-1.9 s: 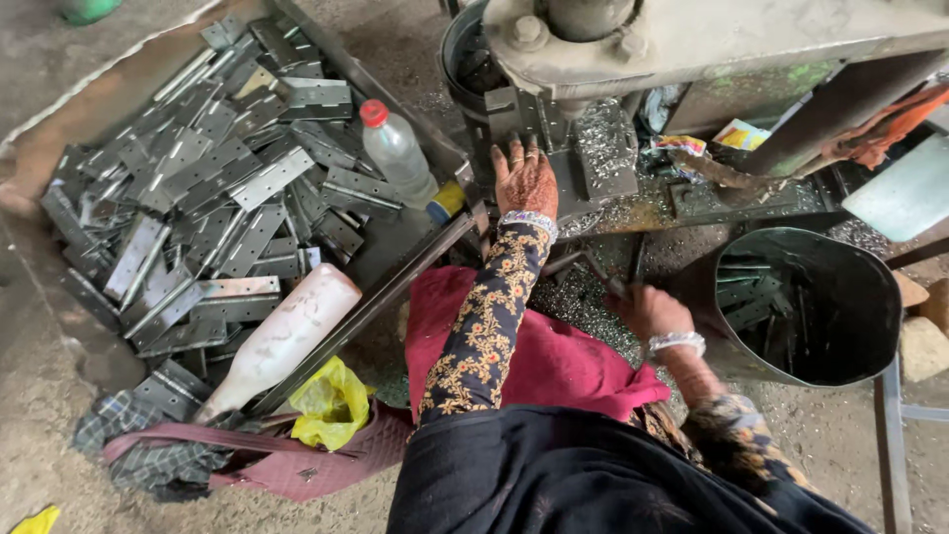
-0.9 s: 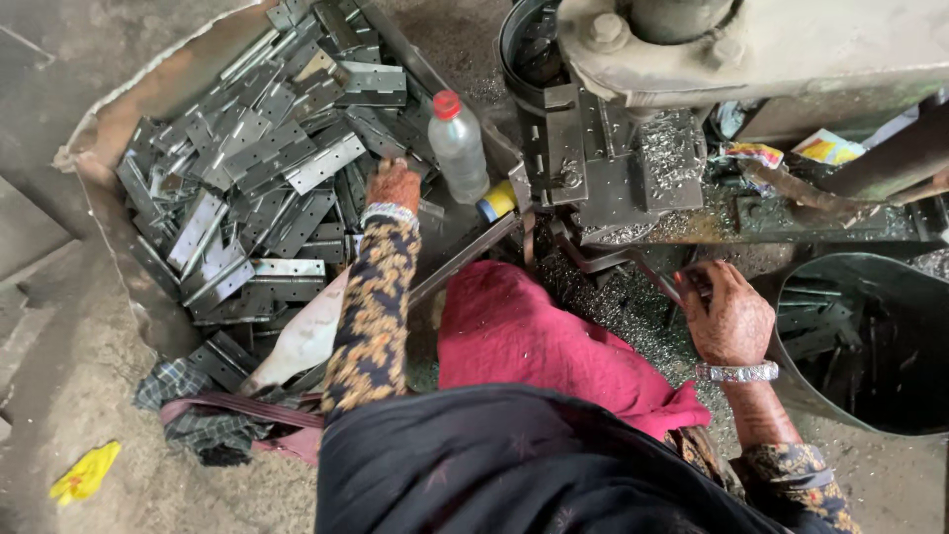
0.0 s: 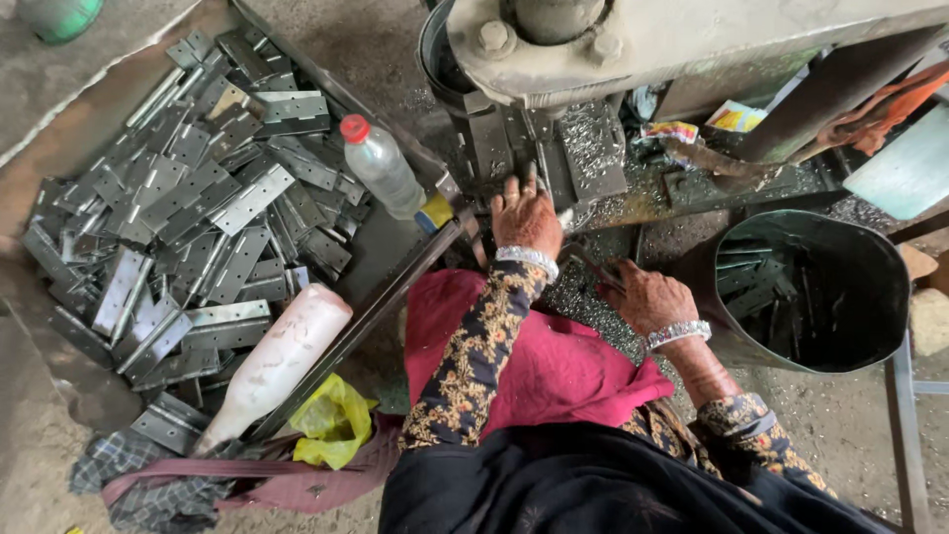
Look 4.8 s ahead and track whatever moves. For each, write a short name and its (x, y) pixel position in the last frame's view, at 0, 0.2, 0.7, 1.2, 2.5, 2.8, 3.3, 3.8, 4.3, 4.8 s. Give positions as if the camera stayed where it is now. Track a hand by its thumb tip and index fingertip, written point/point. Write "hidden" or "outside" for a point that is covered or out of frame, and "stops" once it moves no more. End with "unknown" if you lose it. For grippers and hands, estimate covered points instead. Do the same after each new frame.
bent metal press lever: (584, 258) (580, 267) (587, 271) (582, 270) (583, 278) (583, 278) (583, 278) (583, 278) (560, 238) (592, 270)
steel hinge: (537, 172) (524, 155) (523, 146) (517, 135) (521, 175) (521, 175) (521, 175) (521, 175) (498, 152) (521, 123)
left hand: (572, 215)/(541, 196) (553, 200)/(531, 178) (552, 182)/(525, 164) (540, 187)/(527, 165) (505, 472)/(532, 455) (562, 395)/(557, 345) (600, 518)/(609, 495) (608, 417)/(614, 402) (528, 202)/(522, 172) (530, 160)/(528, 152)
right hand: (606, 291)/(623, 269) (601, 305)/(620, 303) (602, 295)/(629, 295) (606, 302)/(622, 287) (688, 416)/(697, 378) (712, 530)/(715, 484) outside/(735, 509) (741, 426)/(742, 369) (606, 239)/(612, 244) (625, 310)/(636, 307)

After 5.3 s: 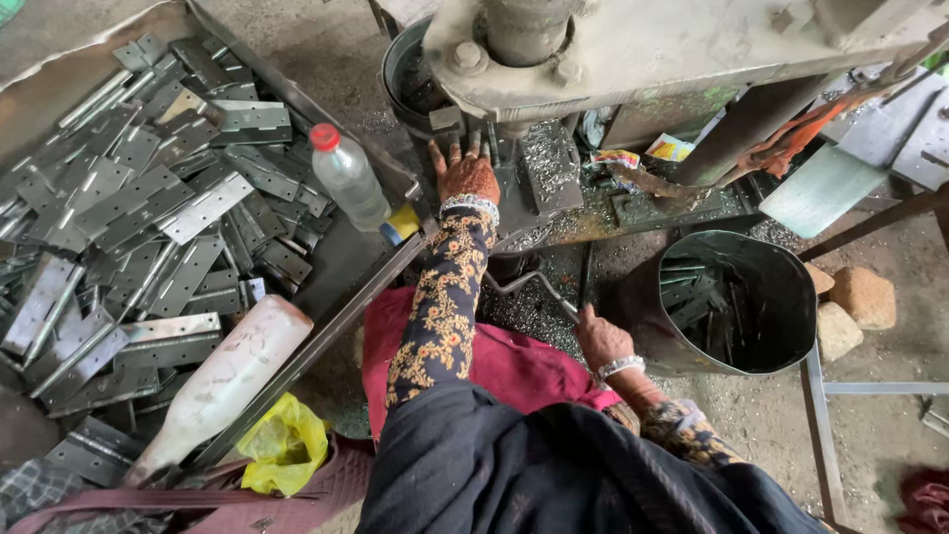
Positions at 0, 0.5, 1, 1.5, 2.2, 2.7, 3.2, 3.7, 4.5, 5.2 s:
bent metal press lever: (547, 285) (549, 264) (553, 258) (551, 280) (547, 271) (547, 275) (538, 262) (529, 270) (555, 269) (554, 269)
steel hinge: (480, 133) (513, 198) (499, 189) (501, 178) (485, 152) (478, 139) (479, 135) (479, 135) (479, 135) hidden
steel hinge: hidden hidden hidden hidden hidden hidden hidden (285, 268) (502, 191) (494, 175)
left hand: (490, 174)/(481, 143) (525, 218)/(514, 195) (516, 230)/(501, 217) (513, 218)/(507, 212) (504, 196)/(500, 197) (492, 170)/(487, 164) (393, 251)/(377, 241) (305, 262)/(281, 252) (529, 231)/(526, 202) (513, 224)/(506, 226)
right hand: (578, 326)/(587, 319) (581, 286)/(582, 266) (587, 289)/(586, 264) (579, 317)/(588, 305) (585, 310)/(594, 303) (579, 316)/(592, 308) (579, 297)/(596, 282) (568, 291)/(581, 268) (567, 292)/(581, 270) (589, 307)/(602, 296)

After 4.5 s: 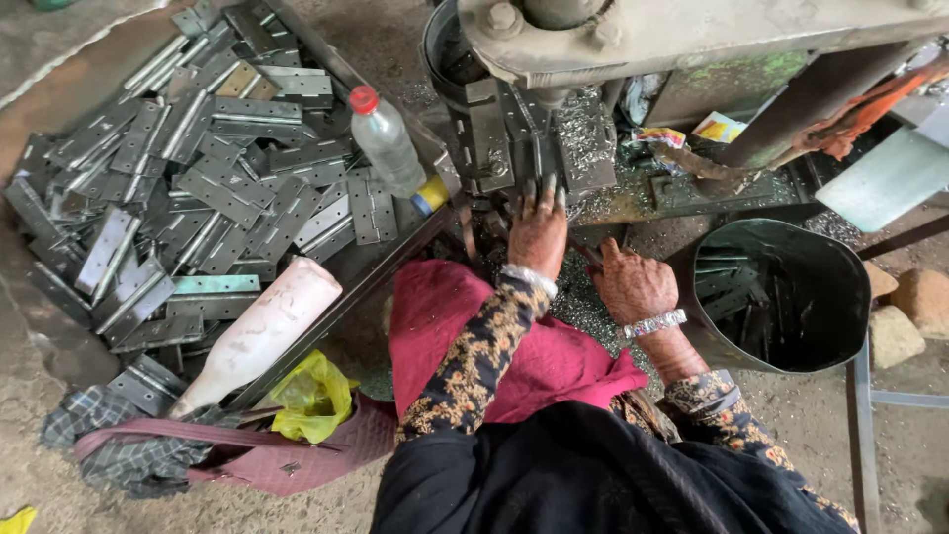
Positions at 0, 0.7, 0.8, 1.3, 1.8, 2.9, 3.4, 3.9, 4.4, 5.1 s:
steel hinge: (535, 166) (530, 148) (530, 143) (529, 119) (535, 104) (560, 152) (563, 199) (543, 180) (538, 150) (533, 131)
left hand: (560, 209)/(559, 179) (544, 202)/(537, 203) (544, 185)/(538, 181) (543, 157)/(533, 126) (543, 142)/(534, 137) (564, 219)/(559, 172) (559, 210)/(578, 189) (568, 209)/(536, 178) (549, 193)/(539, 171) (554, 187)/(547, 189)
right hand: (593, 275)/(610, 254) (616, 293)/(631, 283) (604, 303)/(620, 276) (597, 301)/(616, 293) (599, 306)/(616, 294) (609, 263)/(623, 250) (607, 268)/(620, 255) (617, 264)/(622, 252) (608, 289)/(617, 279) (595, 299)/(610, 287)

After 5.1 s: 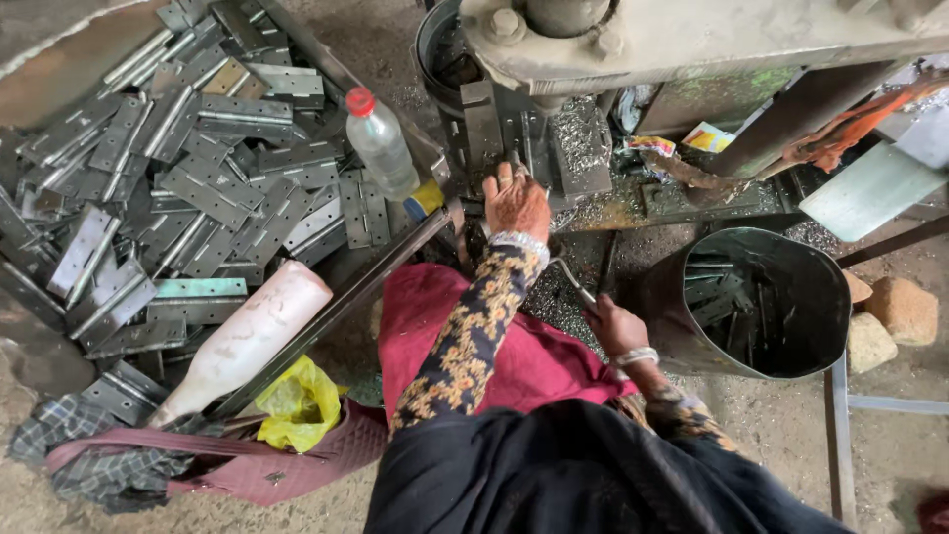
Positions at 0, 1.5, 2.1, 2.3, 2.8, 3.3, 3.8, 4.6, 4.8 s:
steel hinge: (522, 145) (523, 119) (518, 121) (518, 121) (518, 121) (518, 121) hidden hidden hidden
steel hinge: (317, 231) (317, 231) (317, 247) (324, 244) (528, 182) (527, 162) (520, 150) (513, 131) (513, 113)
left hand: (544, 200)/(537, 201) (516, 155)/(509, 143) (370, 229)/(321, 219) (362, 238)/(342, 232) (534, 225)/(529, 208) (543, 208)/(524, 188) (542, 194)/(531, 184) (525, 161)/(517, 148) (525, 157)/(518, 149)
right hand: (585, 310)/(599, 298) (587, 315)/(608, 314) (584, 296)/(606, 285) (586, 303)/(608, 285) (586, 299)/(604, 278) (584, 308)/(599, 300) (585, 309)/(600, 295) (585, 306)/(611, 311) (579, 305)/(602, 307)

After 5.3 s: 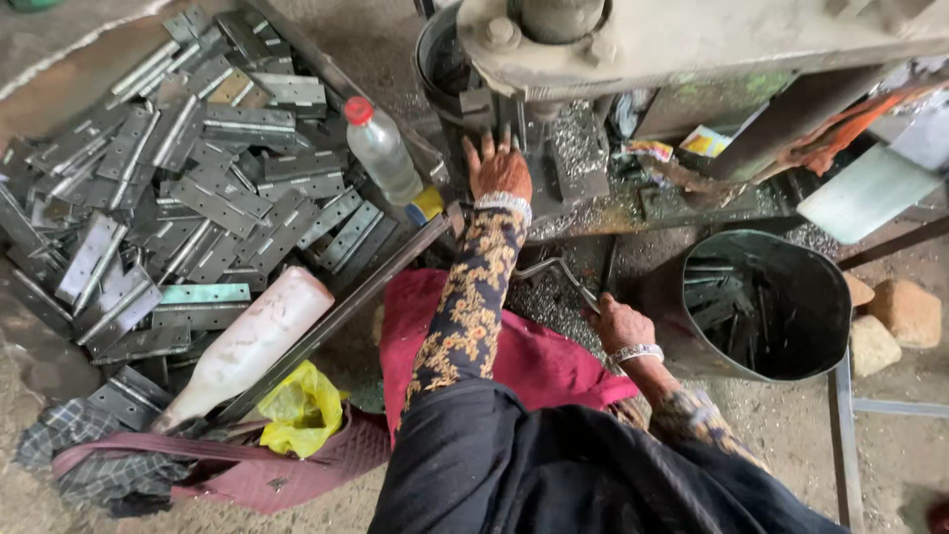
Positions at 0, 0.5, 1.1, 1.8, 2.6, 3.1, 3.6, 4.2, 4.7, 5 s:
steel hinge: (513, 122) (535, 152) (532, 171) (528, 168) (517, 133) (514, 120) (517, 125) (517, 125) (517, 125) hidden
steel hinge: (357, 237) (357, 237) (357, 237) (357, 237) (357, 237) (357, 237) (350, 238) (495, 209) (524, 169) (520, 168)
left hand: (519, 163)/(513, 147) (555, 175)/(555, 154) (555, 205)/(530, 202) (549, 211)/(532, 208) (536, 177)/(522, 157) (526, 154)/(510, 134) (341, 245)/(323, 228) (485, 210)/(485, 183) (553, 210)/(532, 189) (539, 209)/(531, 199)
right hand: (588, 316)/(605, 310) (583, 287)/(607, 281) (591, 279)/(613, 287) (593, 310)/(612, 301) (583, 308)/(603, 299) (586, 313)/(604, 305) (580, 316)/(600, 314) (582, 319)/(600, 311) (591, 301)/(616, 300) (588, 300)/(609, 298)

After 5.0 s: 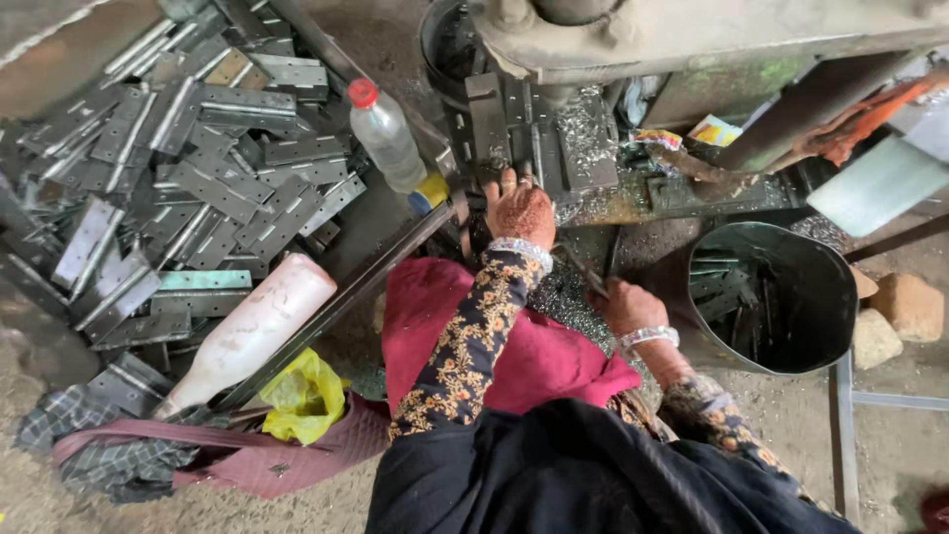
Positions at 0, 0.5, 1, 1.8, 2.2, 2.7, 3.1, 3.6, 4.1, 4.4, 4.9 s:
steel hinge: (529, 154) (525, 135) (522, 125) (517, 118) (544, 200) (537, 179) (531, 161) (520, 144) (516, 130) (522, 125) (523, 99)
left hand: (544, 198)/(535, 187) (535, 188)/(532, 188) (531, 172)/(524, 163) (522, 152)/(516, 131) (552, 227)/(548, 219) (549, 210)/(531, 199) (539, 187)/(530, 174) (537, 192)/(531, 193) (531, 177)/(528, 182) (528, 182)/(523, 155) (529, 158)/(523, 142)

